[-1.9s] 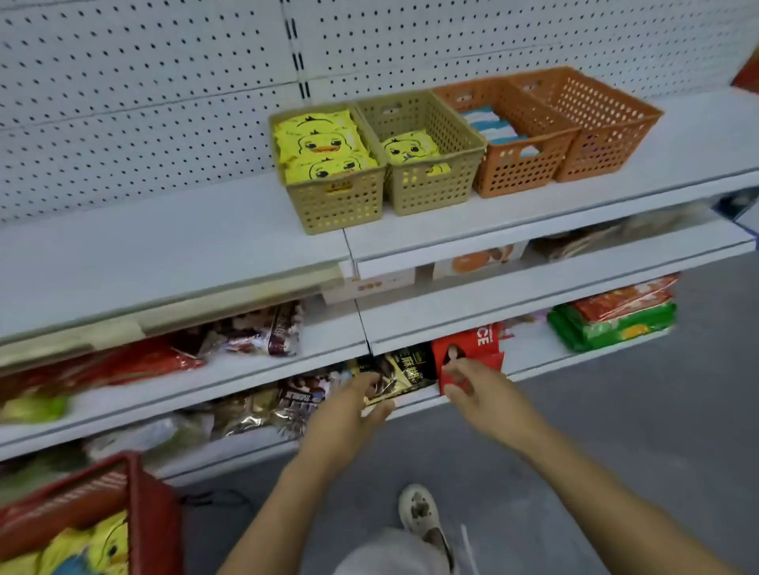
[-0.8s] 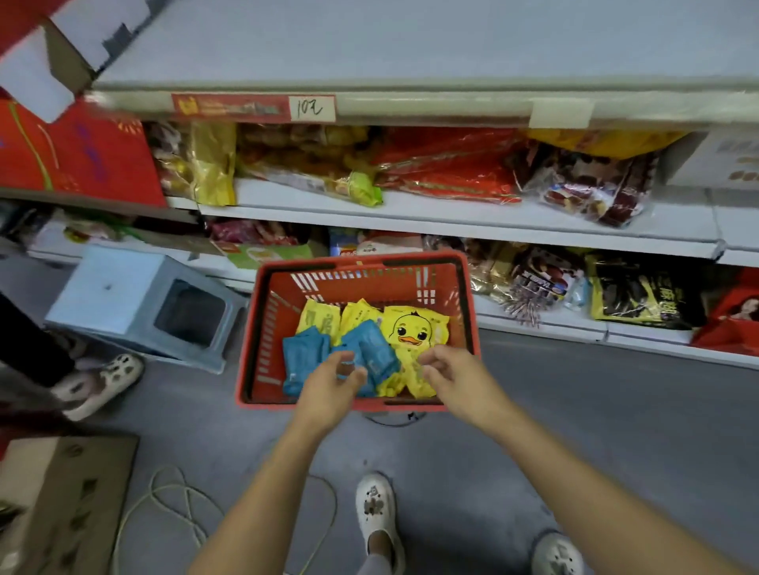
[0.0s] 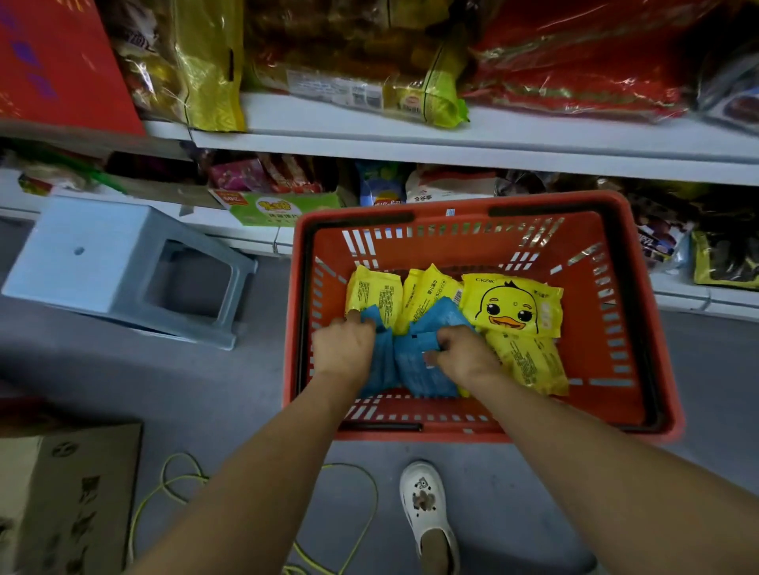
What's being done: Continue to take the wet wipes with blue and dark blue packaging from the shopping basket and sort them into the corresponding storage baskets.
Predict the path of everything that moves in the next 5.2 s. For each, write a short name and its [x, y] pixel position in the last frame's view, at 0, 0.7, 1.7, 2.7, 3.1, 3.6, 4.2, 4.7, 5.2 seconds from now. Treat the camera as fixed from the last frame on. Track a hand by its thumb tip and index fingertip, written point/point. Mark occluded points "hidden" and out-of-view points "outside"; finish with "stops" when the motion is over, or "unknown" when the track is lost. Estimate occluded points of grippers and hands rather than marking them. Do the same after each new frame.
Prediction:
blue and white wet wipes pack: [423, 363] [654, 352] hidden hidden hidden hidden hidden hidden hidden
blue and white wet wipes pack: [375, 353] [570, 373] hidden hidden hidden hidden hidden hidden hidden
left hand: [350, 340]/[360, 320] [528, 353]/[511, 322] unknown
right hand: [425, 355]/[440, 358] [664, 394]/[694, 403] unknown

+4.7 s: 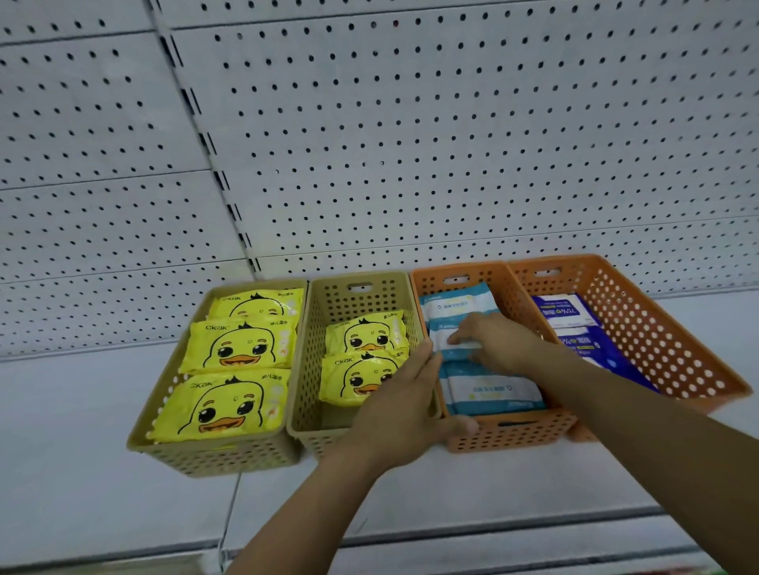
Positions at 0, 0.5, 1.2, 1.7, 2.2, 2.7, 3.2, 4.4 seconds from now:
blue and white wet wipes pack: [457, 338] [471, 351] stops
left hand: [477, 421]/[441, 340] [463, 419]/[440, 355] outside outside outside outside outside outside
right hand: [473, 352]/[451, 337] [460, 390]/[470, 373] outside outside outside outside outside outside

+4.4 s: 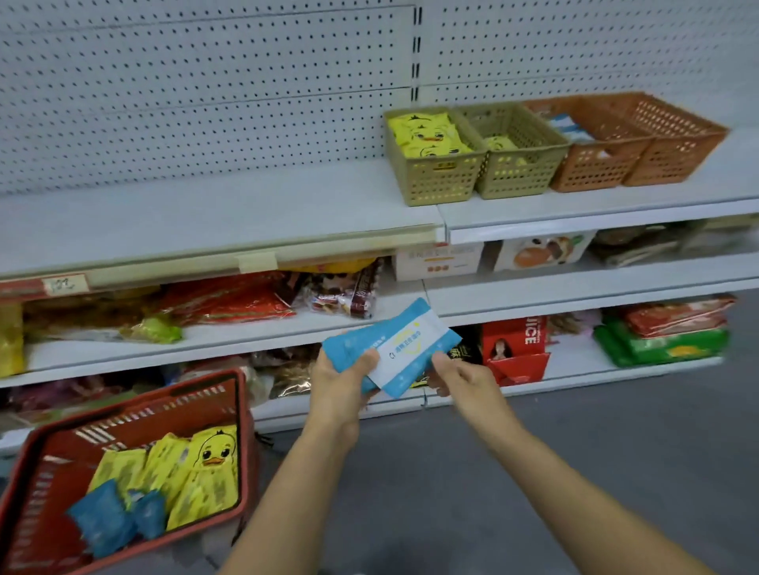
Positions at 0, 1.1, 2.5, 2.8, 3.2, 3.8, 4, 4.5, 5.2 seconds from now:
blue and white wet wipes pack: [413, 347] [627, 108] [557, 118] stops
blue and white wet wipes pack: [358, 350] [551, 130] [580, 126] [565, 133] [573, 132] stops
left hand: [377, 356]/[363, 339] [539, 117]/[535, 117] [581, 125]/[567, 118] [596, 127]/[569, 109] [598, 138]/[561, 123] [544, 235]/[525, 217] [522, 304]/[509, 286] [428, 464]/[420, 446] [137, 516]/[145, 498]
right hand: [434, 354]/[427, 378] [638, 98]/[640, 94] [580, 115]/[576, 114] [569, 126]/[555, 120] [571, 138]/[560, 135] [574, 238]/[570, 222] [551, 297]/[544, 289] [502, 458]/[493, 444] [204, 490]/[195, 478]

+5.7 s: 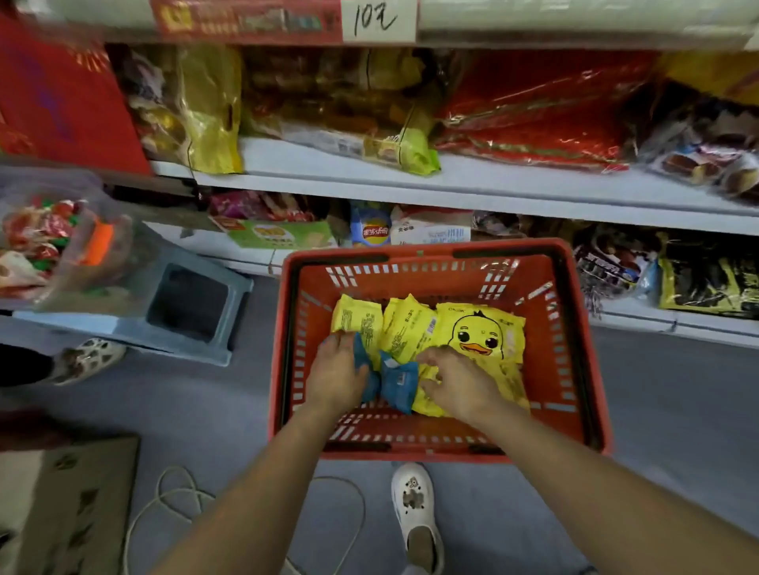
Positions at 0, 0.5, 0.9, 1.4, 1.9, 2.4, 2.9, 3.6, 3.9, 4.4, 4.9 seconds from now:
blue and white wet wipes pack: [398, 383] [399, 385] [499, 388] outside hidden hidden hidden hidden outside outside outside
blue and white wet wipes pack: [362, 369] [363, 383] [460, 414] outside hidden hidden hidden hidden hidden hidden hidden
left hand: [362, 361]/[351, 331] [360, 374]/[348, 369] [463, 387]/[469, 388] outside unknown
right hand: [421, 379]/[415, 359] [405, 379]/[411, 379] [513, 427]/[517, 411] outside unknown

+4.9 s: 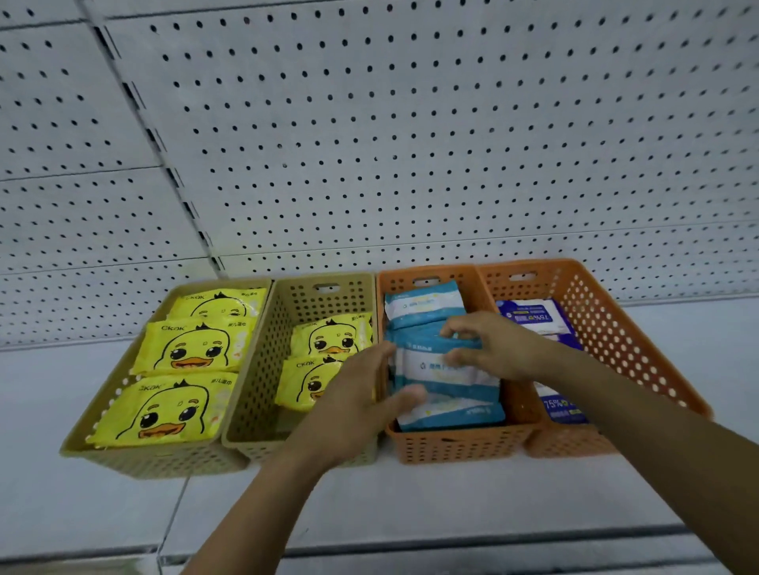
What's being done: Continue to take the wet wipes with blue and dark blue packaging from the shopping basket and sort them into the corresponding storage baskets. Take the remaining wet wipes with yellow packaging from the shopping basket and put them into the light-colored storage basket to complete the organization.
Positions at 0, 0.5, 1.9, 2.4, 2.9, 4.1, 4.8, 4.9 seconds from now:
blue and white wet wipes pack: [444, 360] [439, 345] stops
left hand: [427, 387]/[416, 353] [422, 429]/[399, 349] outside outside outside outside outside outside
right hand: [440, 358]/[435, 341] [422, 400]/[410, 383] outside outside outside outside outside outside

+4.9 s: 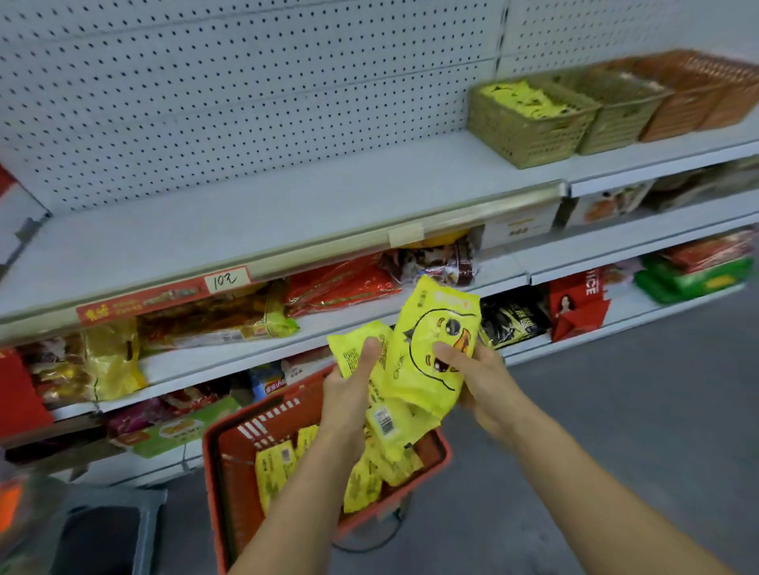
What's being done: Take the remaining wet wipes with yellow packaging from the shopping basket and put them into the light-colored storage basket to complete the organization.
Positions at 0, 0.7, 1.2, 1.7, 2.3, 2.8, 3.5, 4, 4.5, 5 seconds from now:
yellow duck wet wipes pack: [433, 344] [726, 237] [693, 105] [643, 49] [607, 100] [596, 124] [611, 114] stops
yellow duck wet wipes pack: [378, 389] [638, 279] [615, 155] [566, 97] [552, 94] [565, 77] [596, 50] [576, 74] [566, 99] [603, 68]
left hand: [375, 333]/[373, 346] [726, 200]/[660, 223] [651, 87]/[630, 111] [577, 45]/[569, 62] [553, 52]/[552, 62] [558, 39]/[567, 44] [567, 31]/[568, 56] [580, 88]/[553, 76] [569, 90]/[551, 74] [602, 90]/[580, 89]
right hand: [432, 351]/[427, 344] [745, 219]/[730, 221] [711, 99]/[700, 101] [652, 44]/[646, 46] [611, 91]/[596, 89] [611, 117]/[593, 121] [624, 18]/[606, 44] [590, 48]/[584, 64] [559, 114]/[552, 102] [615, 93]/[607, 97]

